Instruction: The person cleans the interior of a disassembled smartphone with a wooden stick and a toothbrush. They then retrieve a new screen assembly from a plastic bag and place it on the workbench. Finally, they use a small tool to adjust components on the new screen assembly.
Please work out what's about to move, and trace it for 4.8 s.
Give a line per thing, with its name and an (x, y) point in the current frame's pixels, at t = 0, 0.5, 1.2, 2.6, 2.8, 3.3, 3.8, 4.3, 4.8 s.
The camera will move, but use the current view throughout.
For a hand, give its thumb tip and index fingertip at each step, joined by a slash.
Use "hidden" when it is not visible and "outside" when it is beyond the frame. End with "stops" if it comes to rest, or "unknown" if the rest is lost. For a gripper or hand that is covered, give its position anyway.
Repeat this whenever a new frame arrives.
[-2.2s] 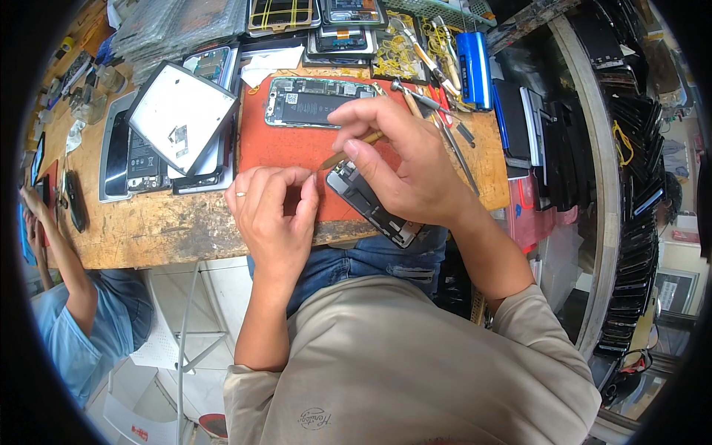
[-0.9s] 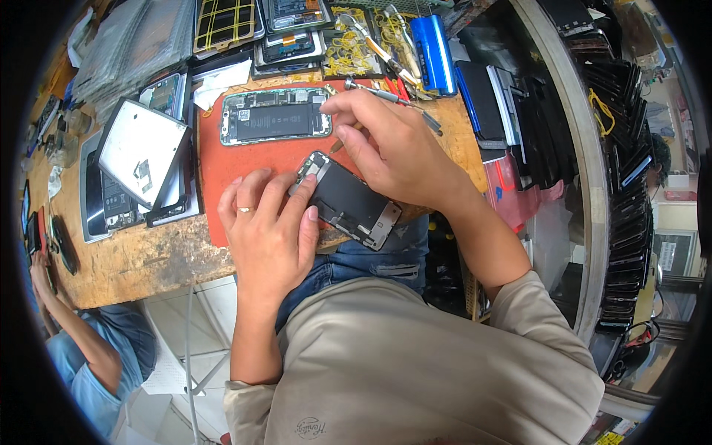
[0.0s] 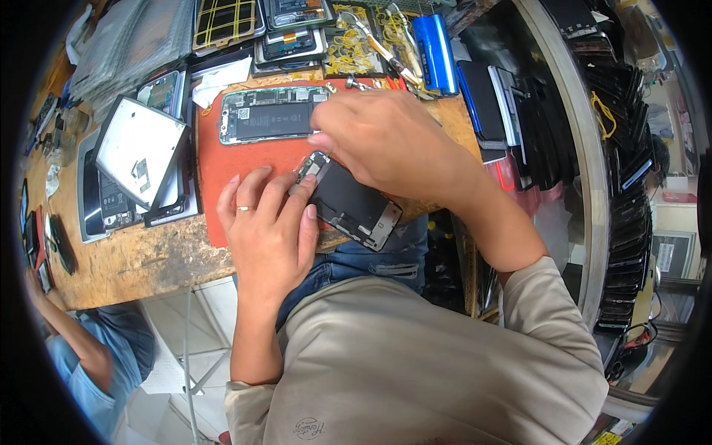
black phone screen assembly: (348, 200) (348, 200) (347, 200) (395, 219) (411, 224) (416, 224) (363, 211) (352, 213) (351, 224)
left hand: (307, 208)/(306, 181) (309, 208)/(307, 181) (308, 208)/(307, 181) (277, 222)/(281, 204) (283, 217)/(286, 193) (287, 220)/(294, 198) (261, 214)/(240, 191) (302, 218)/(286, 202) (337, 231)/(324, 216)
right hand: (319, 149)/(316, 124) (329, 145)/(324, 120) (335, 147)/(336, 132) (402, 278)/(423, 166) (376, 287)/(452, 153) (379, 278)/(455, 154) (375, 261)/(388, 188) (351, 236)/(387, 192) (346, 228)/(383, 179)

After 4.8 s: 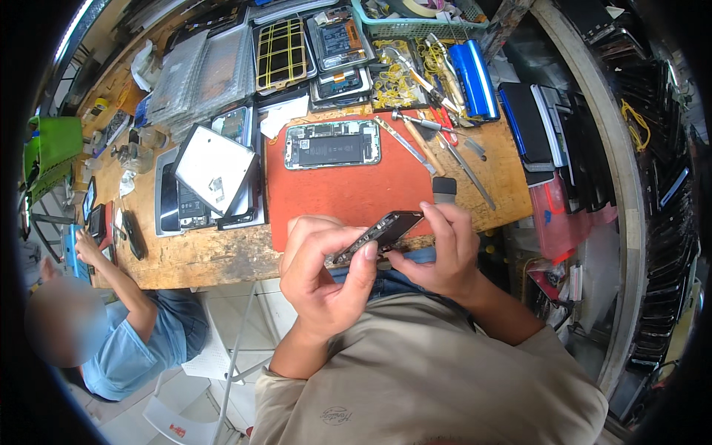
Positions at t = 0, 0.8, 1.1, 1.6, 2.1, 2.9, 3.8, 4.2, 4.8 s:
black phone screen assembly: (376, 237) (377, 231) (372, 230) (410, 249) (401, 254) (400, 253) (363, 219) (363, 222) (364, 227)
small brass screwdriver: hidden hidden hidden (494, 283) (483, 279) (475, 277) hidden hidden hidden
left hand: (373, 244)/(361, 231) (369, 235)/(354, 225) (344, 220)/(335, 205) (332, 222)/(338, 188) (370, 227)/(351, 205) (362, 229)/(354, 214) (303, 230)/(300, 209) (312, 223)/(305, 212) (336, 231)/(324, 220)
right hand: (393, 245)/(421, 202) (387, 262)/(409, 211) (392, 271)/(418, 217) (387, 318)/(478, 232) (371, 298)/(457, 222) (379, 296)/(452, 218) (389, 263)/(415, 206) (388, 259)/(414, 209) (387, 256)/(416, 210)

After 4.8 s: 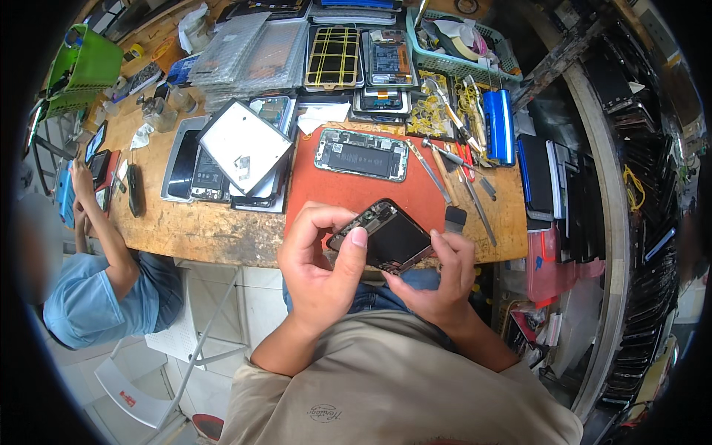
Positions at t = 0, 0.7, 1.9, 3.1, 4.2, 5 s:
small brass screwdriver: hidden hidden hidden hidden (427, 203) (396, 196)
left hand: (361, 232)/(352, 220) (381, 250)/(374, 236) (378, 250)/(374, 233) (349, 232)/(346, 209) (345, 246)/(343, 230) (346, 250)/(345, 235)
right hand: (390, 270)/(432, 230) (382, 261)/(428, 231) (379, 261)/(423, 230) (381, 280)/(416, 235) (424, 189)/(424, 182) (389, 192)/(389, 179)

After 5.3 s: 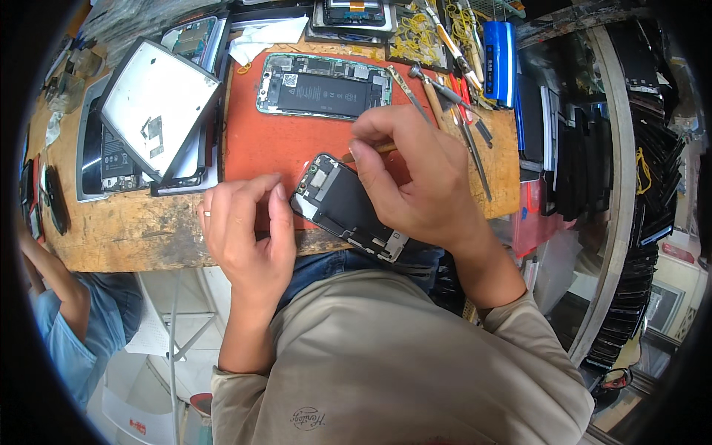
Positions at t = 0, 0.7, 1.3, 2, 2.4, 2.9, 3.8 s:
black phone screen assembly: (349, 207) (349, 207) (349, 207) (352, 211) (359, 208) stops
small brass screwdriver: (378, 149) (369, 145) hidden hidden (353, 143) hidden hidden
left hand: (275, 193)/(274, 181) (272, 175)/(274, 165) (266, 173)/(264, 166) (319, 185)/(307, 176) (323, 177)/(310, 174) (313, 167)/(306, 164) (285, 158)/(284, 149)
right hand: (358, 142)/(359, 130) (344, 142)/(345, 122) (339, 145)/(341, 127) (349, 159)/(347, 146) (360, 153)/(351, 134) (355, 127)/(368, 109) (336, 134)/(351, 118)

